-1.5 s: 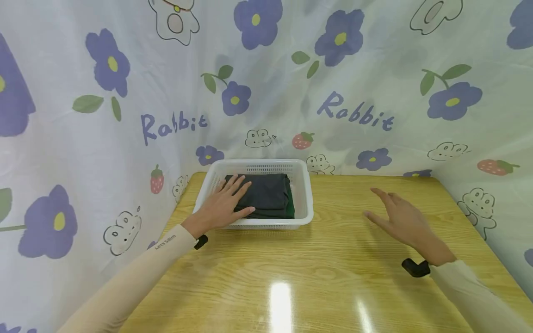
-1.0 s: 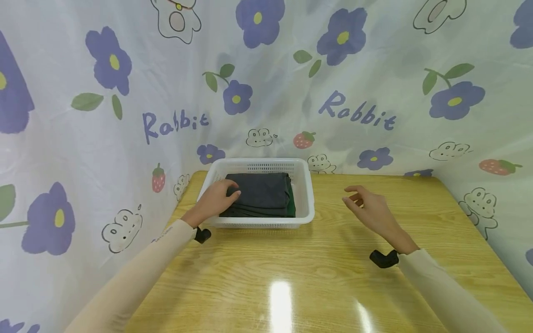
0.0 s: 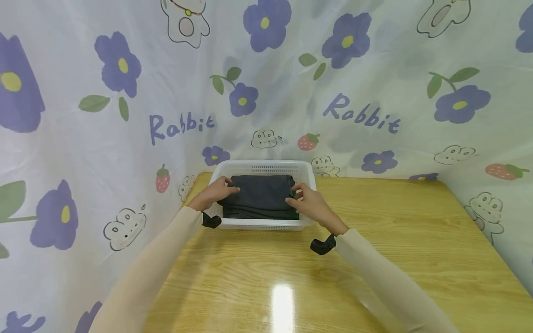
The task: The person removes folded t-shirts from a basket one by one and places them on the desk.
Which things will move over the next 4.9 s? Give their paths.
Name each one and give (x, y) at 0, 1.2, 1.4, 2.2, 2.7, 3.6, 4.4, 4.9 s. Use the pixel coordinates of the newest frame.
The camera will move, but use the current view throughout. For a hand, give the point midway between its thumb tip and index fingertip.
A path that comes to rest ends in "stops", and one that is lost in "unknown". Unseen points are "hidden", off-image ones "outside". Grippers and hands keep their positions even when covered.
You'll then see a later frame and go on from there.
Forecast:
dark gray folded t-shirt: (260, 195) (258, 195) (258, 194) (259, 190) (264, 188) (287, 185) (317, 184) (335, 185)
left hand: (226, 186) (229, 187) (230, 187) (227, 185) (233, 184) (254, 182) (284, 181) (302, 181)
right hand: (280, 195) (269, 189) (269, 191) (271, 187) (279, 184) (304, 180) (336, 180) (355, 180)

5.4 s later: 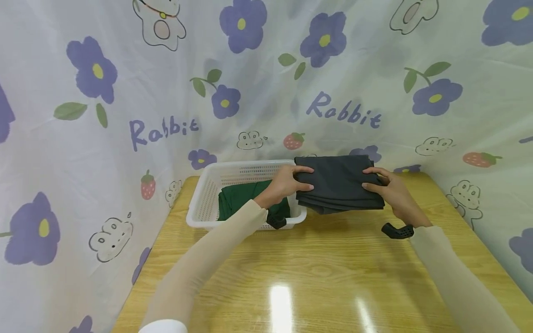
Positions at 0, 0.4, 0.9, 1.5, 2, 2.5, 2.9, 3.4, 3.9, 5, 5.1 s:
dark gray folded t-shirt: (337, 182) (352, 185) (363, 188) (370, 192) (377, 195) (376, 197) stops
left hand: (306, 179) (323, 182) (336, 186) (345, 188) (349, 190) (347, 192) (347, 196) (343, 190) (321, 181) (245, 186) (241, 186)
right hand: (356, 178) (370, 180) (380, 183) (387, 187) (392, 191) (391, 193) (393, 194) (391, 185) (348, 177) (273, 189) (269, 191)

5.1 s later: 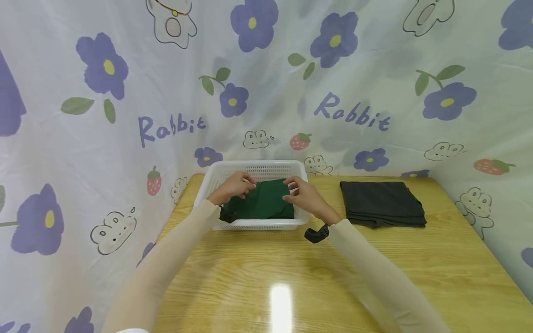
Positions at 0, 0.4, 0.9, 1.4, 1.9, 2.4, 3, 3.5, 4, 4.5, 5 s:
dark green folded t-shirt: (261, 201) (258, 200) (257, 200) (257, 200) (257, 200) (257, 196) (269, 191) (288, 193) (310, 194) (337, 201) (360, 220)
left hand: (246, 185) (236, 185) (232, 186) (233, 192) (235, 196) (233, 193) (243, 187) (260, 188) (280, 189) (306, 193) (333, 208)
right hand: (275, 191) (267, 192) (266, 197) (266, 197) (263, 196) (264, 191) (280, 184) (301, 186) (324, 188) (353, 196) (378, 217)

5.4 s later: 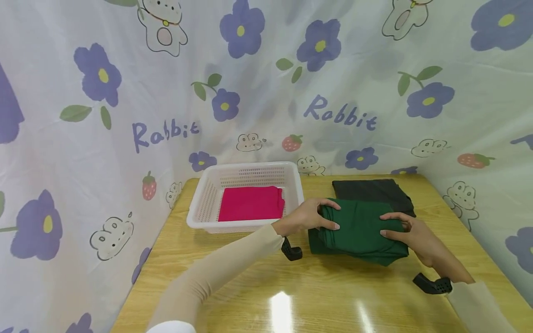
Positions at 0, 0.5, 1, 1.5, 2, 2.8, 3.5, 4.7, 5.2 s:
dark green folded t-shirt: (359, 230) (361, 244) (359, 249) (358, 250) (356, 250) (347, 250) stops
left hand: (333, 219) (335, 234) (334, 242) (332, 246) (330, 247) (312, 220) (259, 189) (229, 195) (229, 197)
right hand: (375, 227) (377, 241) (376, 247) (375, 249) (377, 249) (351, 217) (296, 194) (259, 203) (257, 202)

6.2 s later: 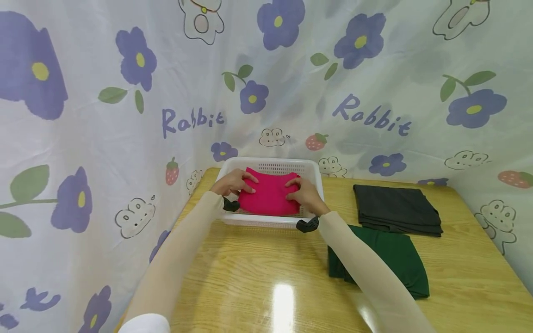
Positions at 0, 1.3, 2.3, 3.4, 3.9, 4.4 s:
bright pink folded t-shirt: (270, 192) (295, 186) (342, 196) (405, 220) (437, 235) (460, 250)
left hand: (247, 187) (268, 181) (310, 190) (375, 213) (406, 230) (429, 246)
right hand: (278, 193) (309, 184) (358, 194) (418, 219) (448, 230) (471, 242)

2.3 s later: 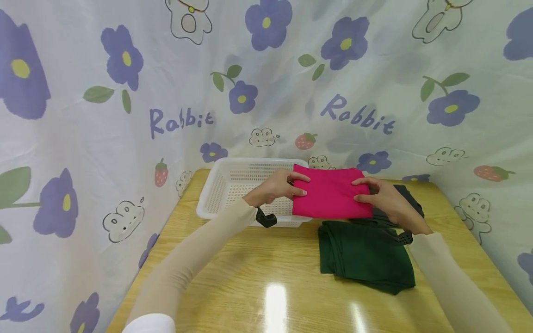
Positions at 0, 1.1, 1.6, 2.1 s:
bright pink folded t-shirt: (331, 192) (391, 214) (420, 228) (442, 242)
left hand: (300, 188) (362, 209) (391, 224) (414, 239)
right hand: (346, 191) (403, 213) (431, 223) (451, 234)

